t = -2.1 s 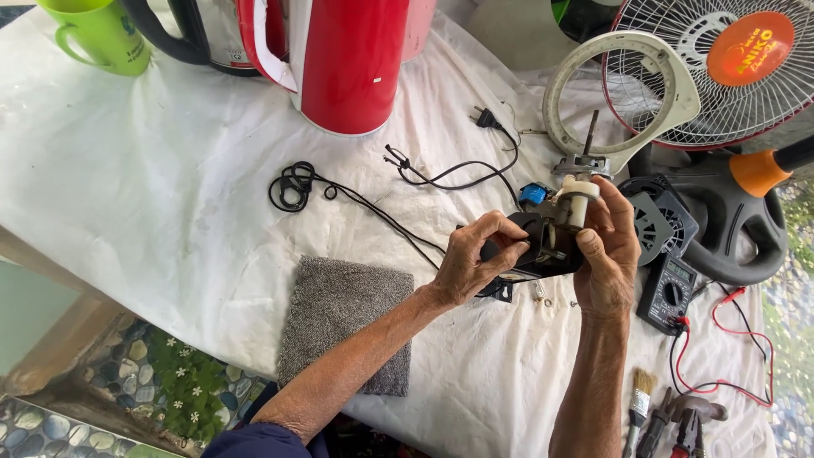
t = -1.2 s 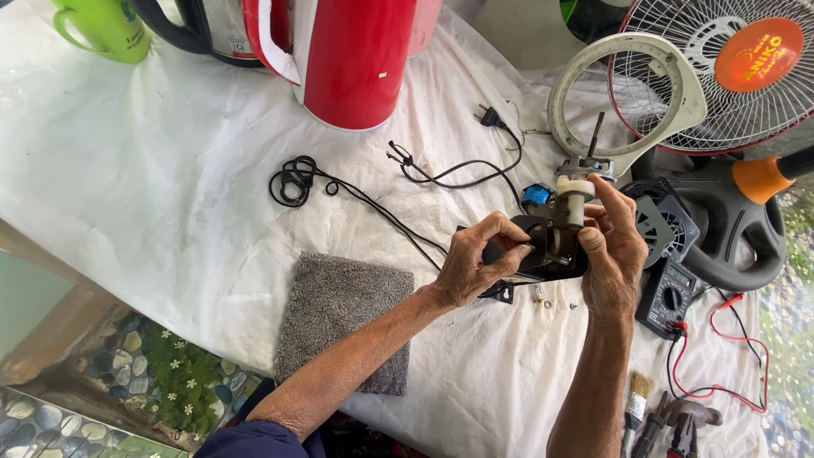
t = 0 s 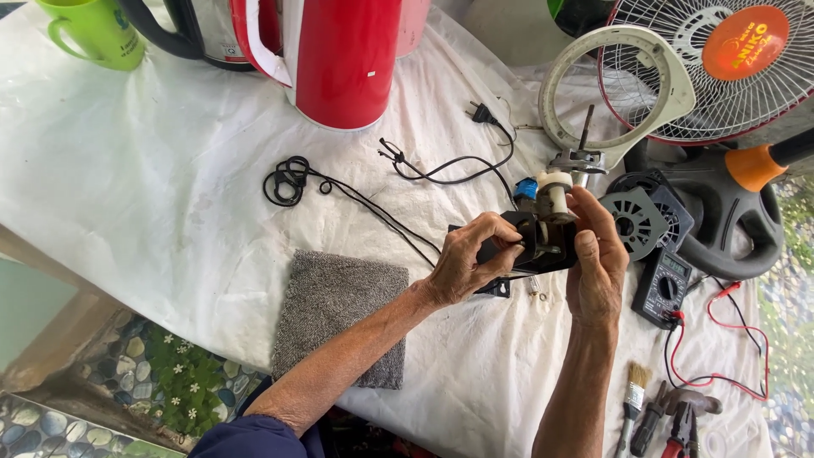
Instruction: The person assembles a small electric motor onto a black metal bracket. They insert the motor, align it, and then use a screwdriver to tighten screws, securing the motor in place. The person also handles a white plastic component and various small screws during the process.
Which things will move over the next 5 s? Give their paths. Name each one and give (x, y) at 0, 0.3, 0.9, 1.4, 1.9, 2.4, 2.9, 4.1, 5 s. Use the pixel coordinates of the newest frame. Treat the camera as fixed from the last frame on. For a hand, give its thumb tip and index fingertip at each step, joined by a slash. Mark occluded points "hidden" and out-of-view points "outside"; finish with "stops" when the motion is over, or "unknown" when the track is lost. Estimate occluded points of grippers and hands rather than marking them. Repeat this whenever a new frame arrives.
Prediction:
black metal bracket with white plastic motor mount: (537, 242) (540, 241) (529, 246) (530, 246) (531, 246) (529, 244) (527, 228) stops
left hand: (521, 246)/(518, 241) (523, 247)/(522, 241) (525, 248)/(527, 198) (523, 252)/(528, 216) (527, 253)/(518, 207) (538, 287)/(512, 242) (512, 233)/(507, 216) (510, 226)/(507, 217) (496, 235)/(499, 215)
right hand: (587, 228)/(582, 190) (593, 256)/(579, 216) (563, 271)/(568, 243) (565, 271)/(567, 243) (558, 269)/(565, 240) (539, 270)/(539, 242) (523, 265)/(544, 231) (514, 260)/(543, 223) (542, 249)/(546, 239)

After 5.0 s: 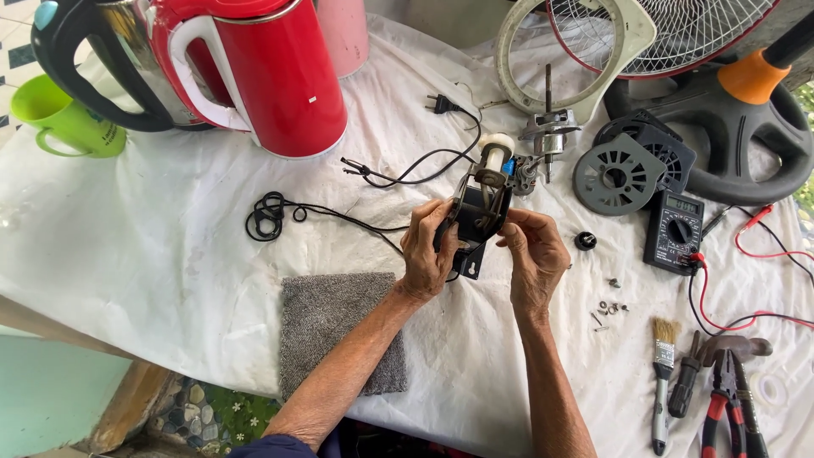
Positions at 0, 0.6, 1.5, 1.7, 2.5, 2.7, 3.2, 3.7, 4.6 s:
right hand: (505, 224)/(511, 213) (504, 219)/(507, 217) (587, 225)/(594, 221) (594, 255)/(597, 251) (635, 304)/(636, 301) (635, 307)/(634, 303) (622, 306)/(626, 304) (598, 286)/(598, 283) (540, 270)/(543, 264)

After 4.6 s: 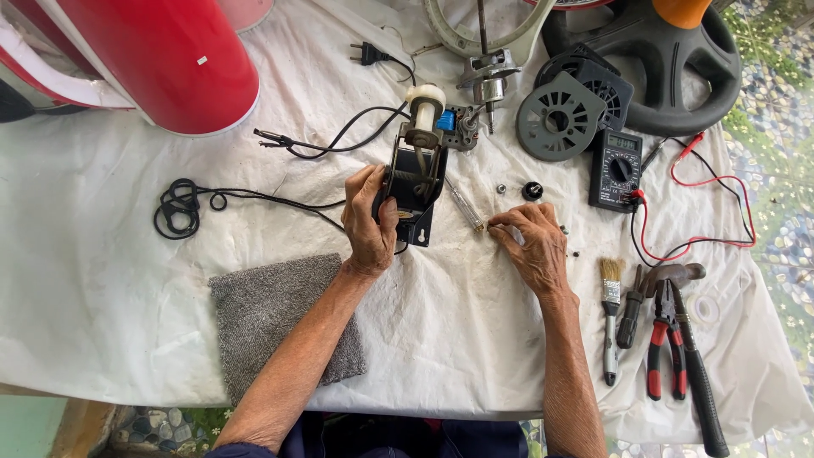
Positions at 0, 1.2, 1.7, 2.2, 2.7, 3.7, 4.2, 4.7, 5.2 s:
small metal washer: (490, 228) (455, 197) (471, 253) (471, 253) (471, 253) (471, 253) (474, 253) (442, 184) (430, 193)
left hand: (390, 202)/(381, 167) (389, 202)/(384, 166) (388, 200)/(381, 166) (389, 201)/(384, 168) (389, 202)/(384, 167) (432, 219)/(383, 169) (435, 211)/(383, 170) stops
right hand: (491, 229)/(493, 222) (459, 199)/(469, 193) (481, 208)/(482, 197) (445, 182)/(435, 167) (440, 190)/(438, 176) (484, 238)/(488, 230) (480, 254)/(488, 250) (450, 182)/(464, 181) (445, 182)/(456, 176)

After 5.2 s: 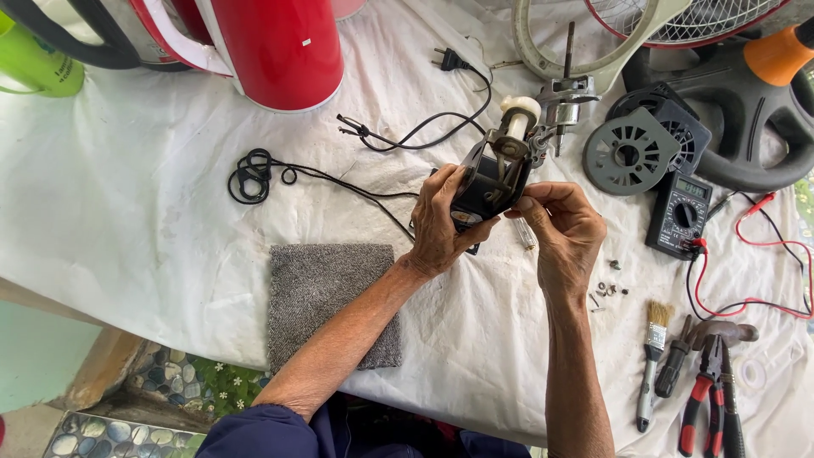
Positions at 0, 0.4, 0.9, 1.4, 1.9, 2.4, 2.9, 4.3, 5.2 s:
small metal nut: hidden hidden hidden (602, 284) (602, 284) (602, 284) (602, 284) (603, 283) (557, 207)
right hand: (519, 195)/(529, 191) (509, 196)/(525, 191) (513, 201)/(524, 191) (617, 249)/(614, 245) (644, 300)/(641, 296) (622, 270)/(623, 267) (614, 262)/(614, 259) (605, 285)/(607, 282) (559, 213)/(559, 205)

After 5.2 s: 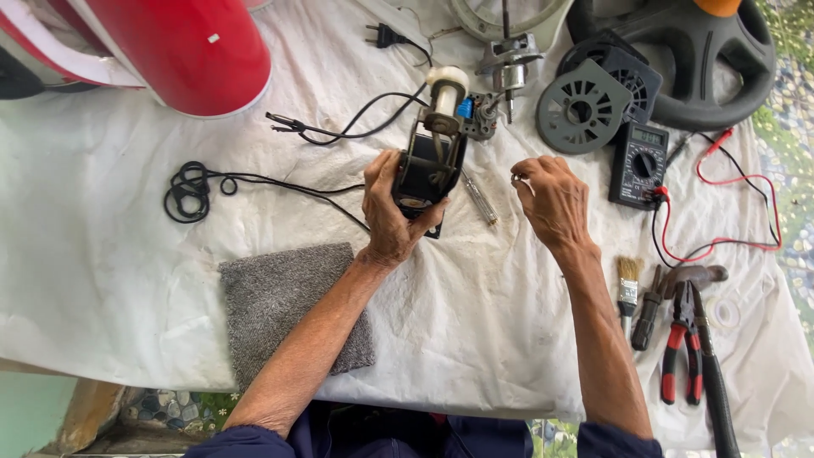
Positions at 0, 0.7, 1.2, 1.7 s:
small metal nut: (514, 178) (464, 180) (462, 175) hidden
right hand: (517, 184)/(515, 175) (463, 180)/(474, 167) (462, 170)/(469, 167) (478, 168)/(476, 170)

